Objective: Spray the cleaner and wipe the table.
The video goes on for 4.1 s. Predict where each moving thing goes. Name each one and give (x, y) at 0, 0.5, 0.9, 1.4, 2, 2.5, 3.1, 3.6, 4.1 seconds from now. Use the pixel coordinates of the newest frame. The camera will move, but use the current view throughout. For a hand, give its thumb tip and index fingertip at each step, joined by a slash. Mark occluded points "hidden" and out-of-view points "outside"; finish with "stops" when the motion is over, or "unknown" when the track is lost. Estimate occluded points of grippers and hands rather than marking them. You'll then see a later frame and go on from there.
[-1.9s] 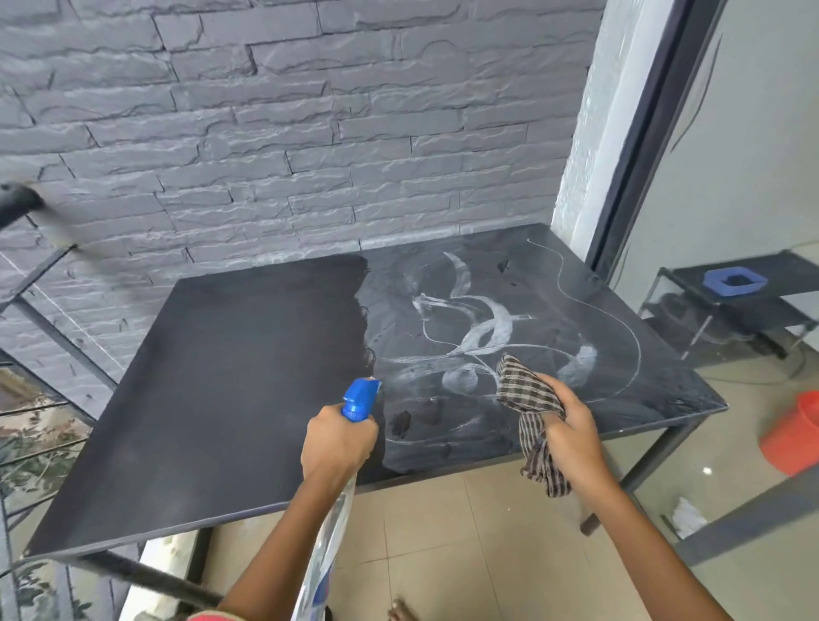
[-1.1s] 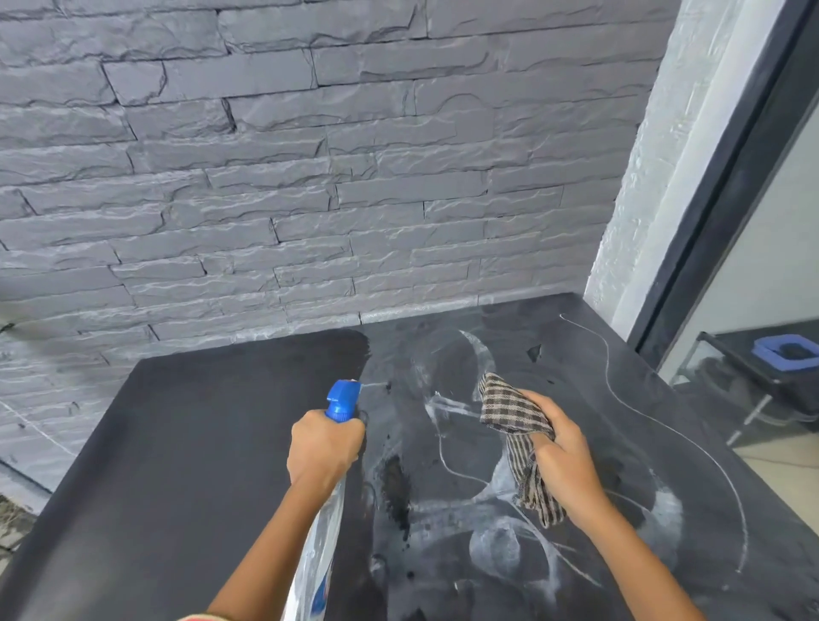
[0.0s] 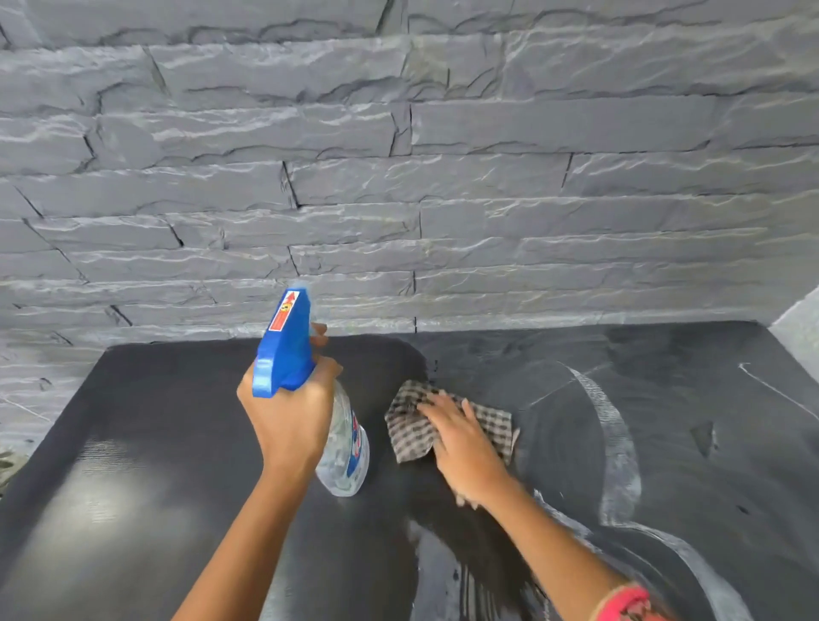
clear spray bottle with blue trigger head: (335, 416) (339, 410) (341, 421) (345, 416) (337, 435) outside outside outside outside
checkered cloth: (438, 424) (380, 352) (503, 356) (477, 435) (487, 476) (402, 427) (504, 452) (537, 561) outside
left hand: (326, 363)/(325, 341) (332, 362)/(327, 357) (336, 361)/(329, 350) (333, 359)/(324, 345) (319, 385)/(317, 377) (237, 550)/(233, 546) outside (315, 608)/(314, 595) outside
right hand: (438, 417)/(423, 381) (376, 358)/(358, 334) (501, 356)/(494, 325) (491, 439)/(453, 400) (497, 521)/(450, 464) (385, 442)/(365, 399) (473, 468)/(457, 421) (517, 570)/(484, 518) outside

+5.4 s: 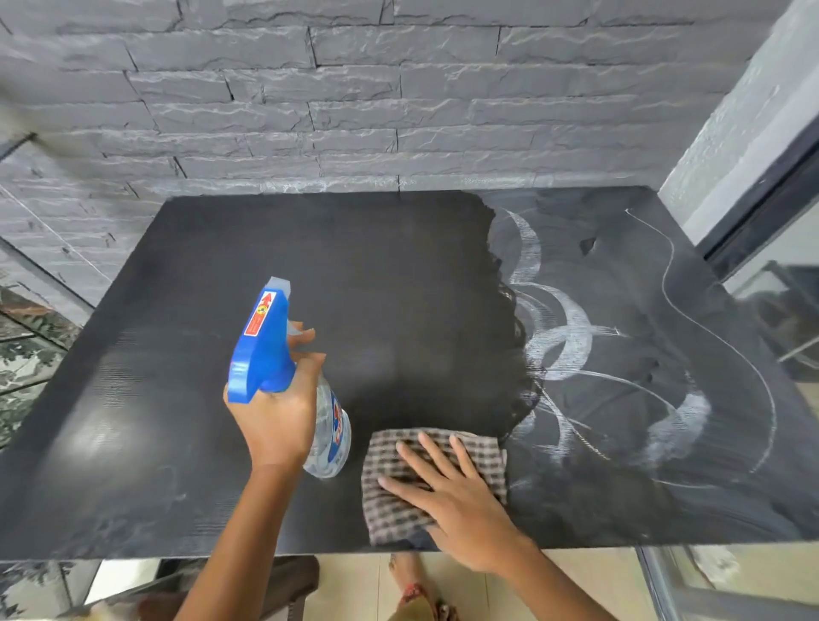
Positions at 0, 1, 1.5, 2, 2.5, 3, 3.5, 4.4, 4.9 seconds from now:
clear spray bottle with blue trigger head: (322, 410) (305, 438) (217, 505) (328, 483) (330, 503) (348, 530) (458, 598) (543, 523) (531, 342)
checkered cloth: (429, 478) (496, 422) (375, 507) (450, 457) (496, 438) (500, 535) outside outside (784, 304)
left hand: (307, 353)/(300, 336) (290, 385)/(285, 363) (212, 436)/(205, 415) (331, 416)/(337, 389) (336, 426)/(339, 421) (371, 444)/(389, 419) (559, 558)/(576, 547) (589, 419)/(596, 432) (557, 271)/(560, 273)
right hand: (436, 511)/(386, 473) (467, 429)/(450, 384) (370, 543)/(314, 513) (427, 494)/(406, 442) (459, 446)/(464, 398) (513, 551)/(471, 497) outside outside (788, 295)/(789, 249)

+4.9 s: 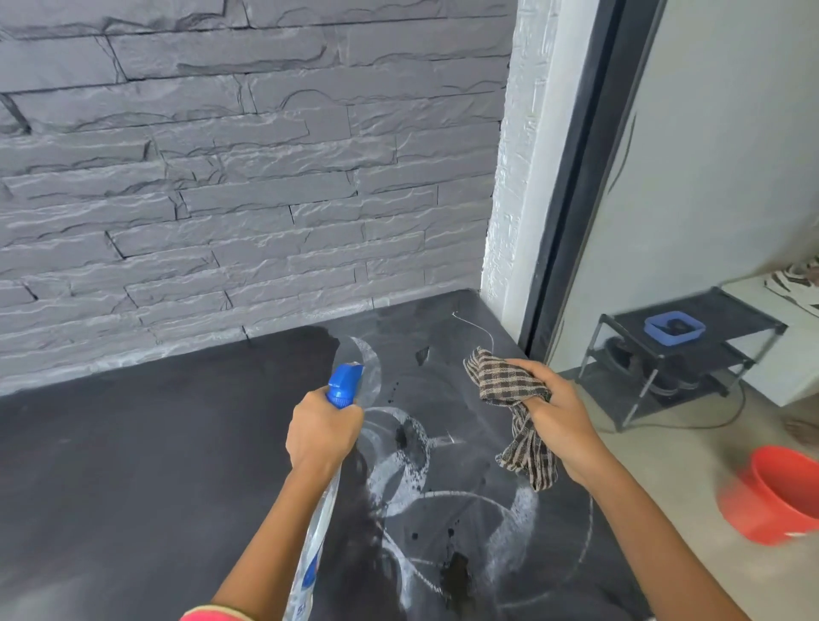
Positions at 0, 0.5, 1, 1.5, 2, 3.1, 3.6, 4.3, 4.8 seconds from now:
clear spray bottle with blue trigger head: (324, 499) (306, 417) (286, 326) (288, 327) (288, 323) (286, 319) (272, 364) (283, 400) (288, 409)
checkered cloth: (514, 407) (446, 361) (384, 369) (323, 334) (397, 317) (359, 376) (334, 354) (391, 382) (413, 388)
left hand: (342, 417)/(341, 420) (322, 344)/(324, 347) (287, 299)/(287, 285) (278, 307)/(274, 312) (279, 303)/(276, 293) (280, 298)/(279, 284) (261, 352)/(265, 329) (269, 380)/(271, 357) (271, 379)/(271, 366)
right hand: (520, 396)/(499, 364) (451, 355)/(431, 330) (369, 370)/(372, 344) (304, 345)/(296, 326) (391, 323)/(381, 301) (366, 402)/(329, 379) (327, 364)/(303, 343) (385, 408)/(357, 380) (401, 401)/(381, 371)

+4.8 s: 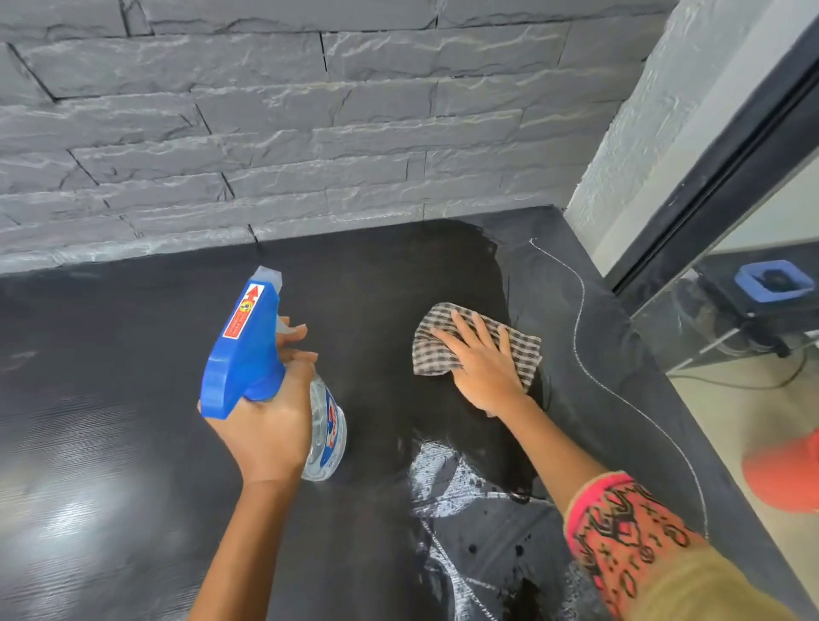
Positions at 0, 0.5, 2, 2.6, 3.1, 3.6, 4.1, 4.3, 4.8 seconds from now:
clear spray bottle with blue trigger head: (319, 407) (304, 444) outside outside outside outside outside outside outside
checkered cloth: (475, 347) (451, 398) (476, 513) (495, 509) outside outside (485, 581) outside outside
left hand: (291, 354)/(291, 334) (276, 398)/(276, 392) outside outside outside outside outside outside outside
right hand: (457, 360)/(435, 318) (433, 410)/(404, 365) (446, 537)/(421, 480) (456, 526)/(441, 465) outside/(449, 618) outside outside/(408, 557) outside outside/(535, 604)

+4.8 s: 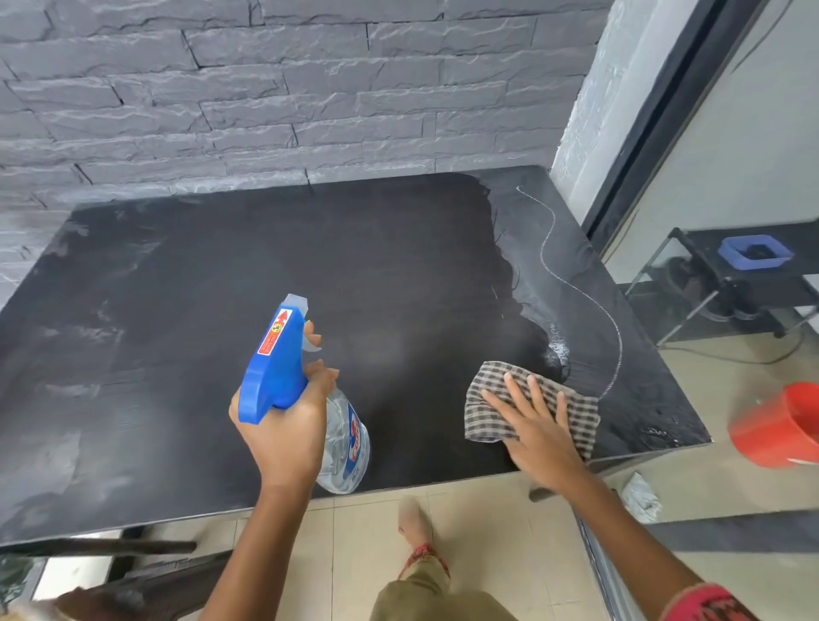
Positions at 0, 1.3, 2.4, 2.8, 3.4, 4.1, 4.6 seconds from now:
clear spray bottle with blue trigger head: (337, 423) (448, 460) (521, 321) (510, 277) (489, 219) (468, 148) (468, 148)
checkered cloth: (530, 408) (640, 459) (794, 249) (751, 215) (619, 206) (516, 201) (474, 183)
left hand: (319, 369)/(314, 354) (493, 401)/(524, 391) (542, 268)/(543, 270) (533, 213)/(530, 222) (503, 167)/(506, 159) (464, 125)/(468, 105) unknown
right hand: (509, 428)/(489, 379) (652, 433)/(635, 425) (792, 228)/(804, 216) (748, 197)/(759, 177) (616, 190)/(611, 174) (495, 197)/(501, 178) (466, 194)/(450, 172)

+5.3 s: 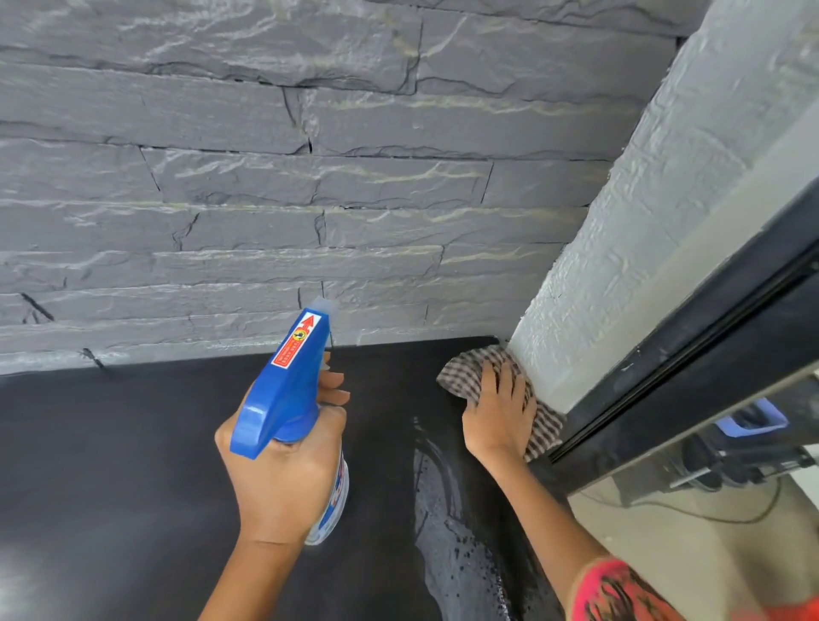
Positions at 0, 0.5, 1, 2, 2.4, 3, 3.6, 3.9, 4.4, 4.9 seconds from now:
clear spray bottle with blue trigger head: (335, 467) (336, 459) (335, 472) outside outside outside hidden hidden hidden hidden
checkered cloth: (499, 397) (488, 364) (432, 515) (516, 573) outside outside outside outside outside outside
left hand: (335, 399)/(326, 368) (329, 398)/(325, 367) (329, 398)/(339, 382) outside outside outside unknown
right hand: (474, 402)/(489, 364) (469, 365)/(479, 334) (425, 548)/(391, 487) (446, 580)/(454, 512) outside/(481, 618) outside outside outside outside outside

